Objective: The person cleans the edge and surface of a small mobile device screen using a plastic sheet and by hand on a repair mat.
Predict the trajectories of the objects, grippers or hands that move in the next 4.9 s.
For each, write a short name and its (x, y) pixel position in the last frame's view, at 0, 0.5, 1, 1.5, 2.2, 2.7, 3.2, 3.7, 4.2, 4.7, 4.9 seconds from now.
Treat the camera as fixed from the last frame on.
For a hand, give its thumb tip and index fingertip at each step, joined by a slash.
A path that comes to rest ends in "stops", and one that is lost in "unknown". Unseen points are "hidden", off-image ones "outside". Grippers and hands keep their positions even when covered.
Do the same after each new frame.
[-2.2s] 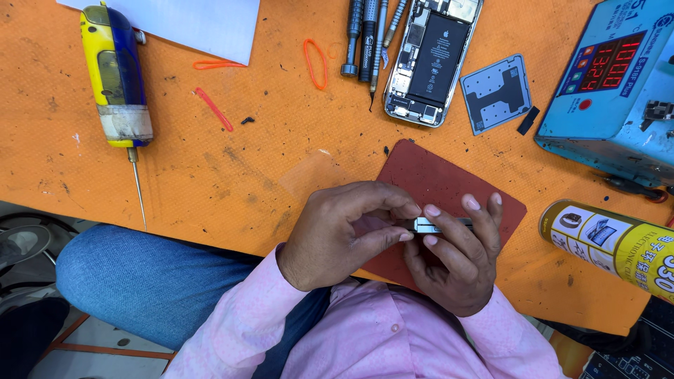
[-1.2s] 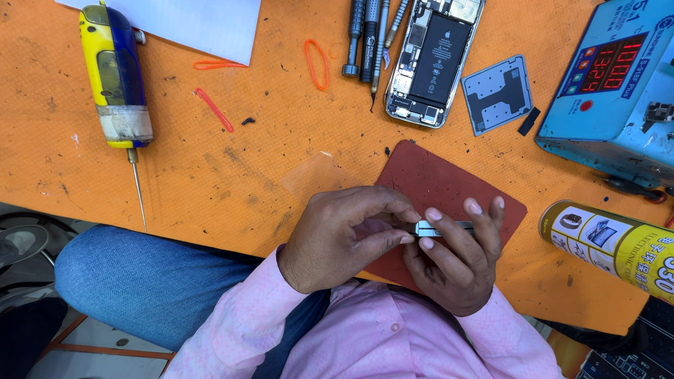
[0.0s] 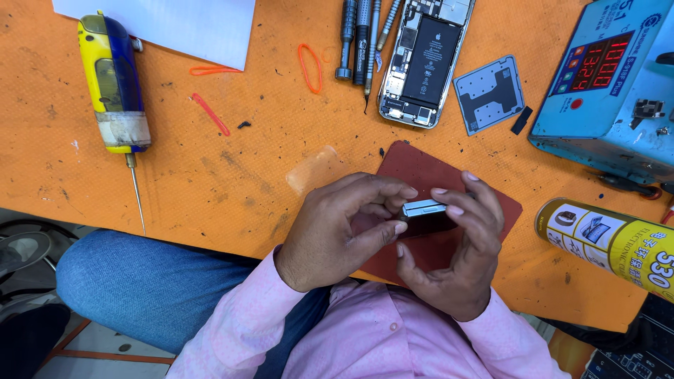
small folded flip phone: (427, 214) (422, 203) (429, 207) (424, 213) (417, 225) (419, 225) (416, 240) stops
clear plastic sheet: (319, 177) (301, 189) (302, 199) (358, 175) (354, 170) (354, 170) (393, 174) (404, 179) (439, 198) (434, 192) (422, 188)
thin metal razor blade: hidden hidden hidden hidden (325, 137) (296, 115) (298, 156) stops
left hand: (399, 229)/(409, 193) (397, 194)/(394, 175) (410, 190)/(402, 174) (341, 150)/(339, 140) (333, 179)/(316, 177) (296, 127)/(278, 115) (379, 217)/(359, 189) (393, 213)/(388, 205) (391, 218)/(392, 205) (390, 222)/(387, 211) (387, 221)/(386, 213)
right hand: (398, 236)/(451, 209) (408, 233)/(426, 169) (406, 231)/(442, 164) (398, 233)/(447, 170) (425, 272)/(413, 186) (420, 270)/(413, 187) (395, 281)/(419, 202) (398, 279)/(418, 208) stops

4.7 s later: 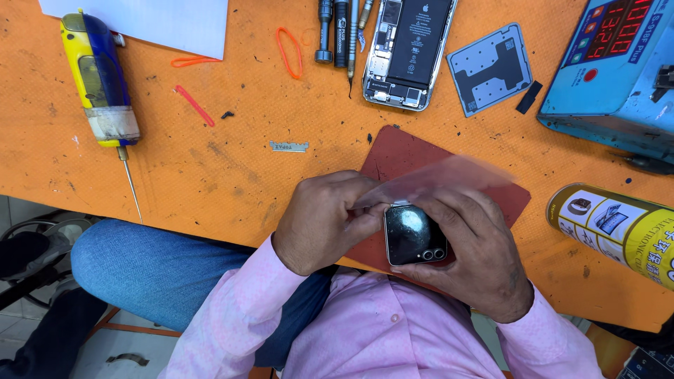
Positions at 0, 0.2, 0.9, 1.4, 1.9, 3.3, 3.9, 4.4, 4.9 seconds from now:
clear plastic sheet: (434, 181) (421, 177) (372, 154) (369, 149) (338, 145) (336, 160) (353, 176) (353, 193) (356, 185)
left hand: (386, 213)/(382, 202) (382, 213)/(382, 204) (378, 206)/(373, 200) (379, 206)/(374, 199) (382, 207)/(378, 196) (381, 213)/(376, 211) (381, 212)/(372, 213) (376, 227)/(368, 226) (381, 217)/(371, 216)
right hand: (396, 271)/(419, 203) (395, 269)/(417, 200) (384, 269)/(416, 200) (380, 266)/(418, 203) stops

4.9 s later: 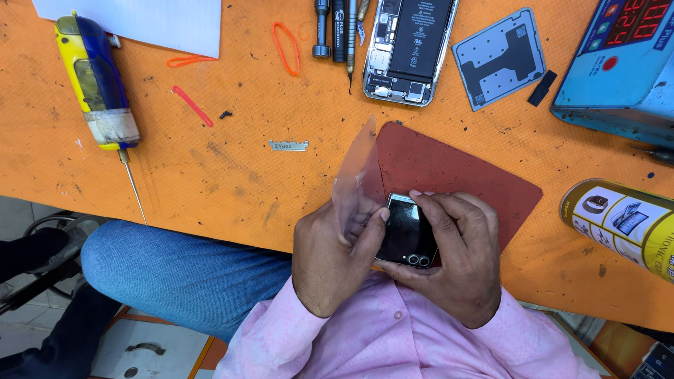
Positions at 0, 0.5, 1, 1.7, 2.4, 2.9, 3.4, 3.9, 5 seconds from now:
small folded flip phone: (408, 231) (406, 231) (414, 226) (408, 236) (408, 232) (415, 230) (420, 229) (423, 229) (419, 236)
clear plastic sheet: (358, 181) (358, 167) (303, 195) stops
thin metal razor blade: (289, 146) (289, 146) (289, 146) (289, 146) (347, 179) (390, 204) hidden hidden hidden
left hand: (383, 215)/(374, 214) (387, 203)/(380, 201) (256, 189)/(248, 170) (283, 140)/(309, 129) (280, 143)/(285, 127) (384, 219)/(387, 200) (386, 224)/(397, 200) (390, 227)/(397, 202) (390, 210)/(396, 198)
right hand: (381, 261)/(418, 195) (383, 259)/(418, 195) (397, 263)/(411, 191) (425, 274)/(389, 210) (418, 273)/(403, 196) (415, 276)/(419, 182) (417, 273)/(426, 179) (417, 274)/(428, 179) (420, 278)/(407, 196)

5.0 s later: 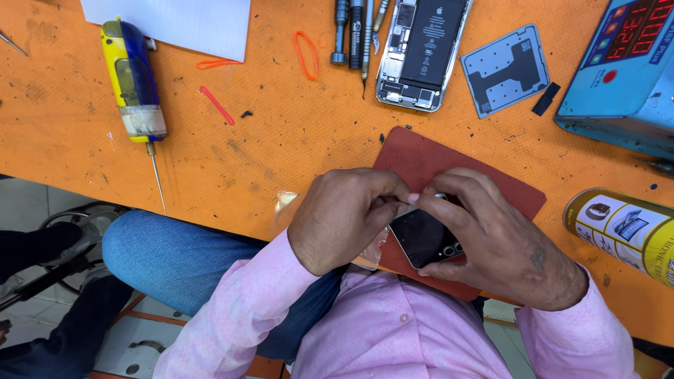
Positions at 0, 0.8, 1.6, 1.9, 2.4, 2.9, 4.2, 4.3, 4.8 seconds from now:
small folded flip phone: (425, 234) (451, 221) (464, 219) (467, 216) (464, 216) (466, 215) (446, 207) stops
left hand: (399, 208)/(404, 197) (442, 221)/(442, 212) (443, 227)/(446, 219) (443, 227)/(445, 221) (443, 224)/(447, 209) (441, 219)/(445, 210) (420, 202)/(438, 174) (426, 202)/(446, 173) (438, 184)/(453, 162)
right hand: (425, 276)/(415, 195) (432, 243)/(460, 223) (436, 240)/(452, 231) (438, 241)/(455, 226) (431, 243)/(449, 217) (431, 241)/(472, 218) (437, 250)/(489, 158) (438, 251)/(492, 156) (440, 253)/(502, 151)

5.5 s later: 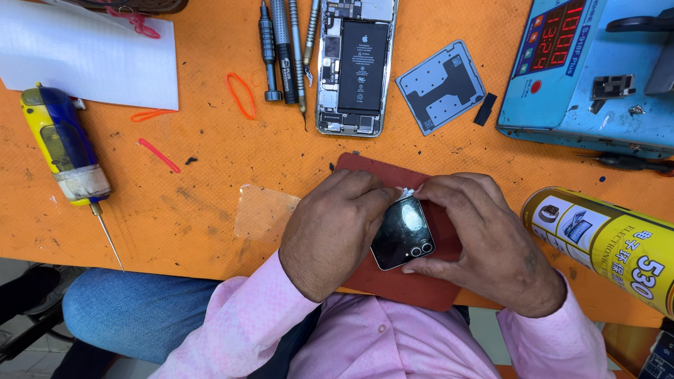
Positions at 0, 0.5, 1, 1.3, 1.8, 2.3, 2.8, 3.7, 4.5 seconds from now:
small folded flip phone: (400, 231) (401, 232) (399, 233) (402, 234) (399, 233) (393, 238) (370, 257) stops
thin metal razor blade: hidden hidden hidden hidden (379, 191) (320, 280) hidden hidden hidden
left hand: (382, 215)/(396, 193) (381, 217)/(397, 194) (379, 216)/(395, 196) (382, 226)/(397, 193) (360, 215)/(368, 182) (316, 291)/(306, 271) (332, 258)/(325, 240) (337, 262)/(326, 258) (335, 264)/(328, 256)
right hand: (409, 274)/(423, 190) (419, 272)/(422, 195) (416, 271)/(419, 198) (414, 271)/(423, 191) (411, 272)/(408, 186) (377, 269)/(430, 222) (376, 324)/(412, 276) (366, 286)/(382, 223) (366, 284)/(381, 222)

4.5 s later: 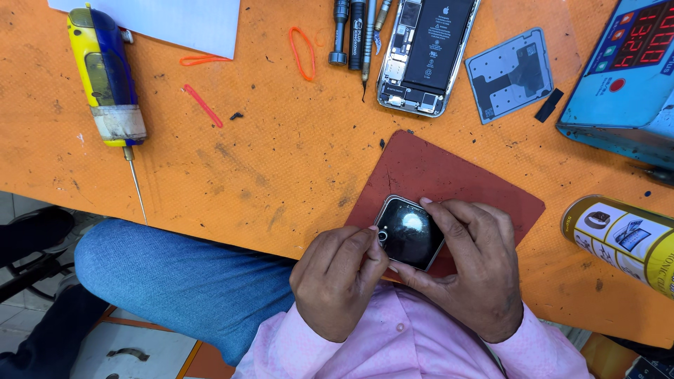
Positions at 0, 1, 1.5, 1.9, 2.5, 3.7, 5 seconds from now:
left hand: (372, 240)/(369, 231) (377, 236)/(372, 227) (374, 232)/(372, 220) (390, 256)/(387, 241) (391, 255)/(387, 241) (378, 219)/(377, 206) (382, 226)/(380, 207)
right hand: (397, 264)/(427, 202) (395, 264)/(425, 200) (391, 258)/(415, 203) (391, 266)/(431, 212) (389, 262)/(429, 211) (389, 253)/(411, 199) (389, 254)/(412, 199)

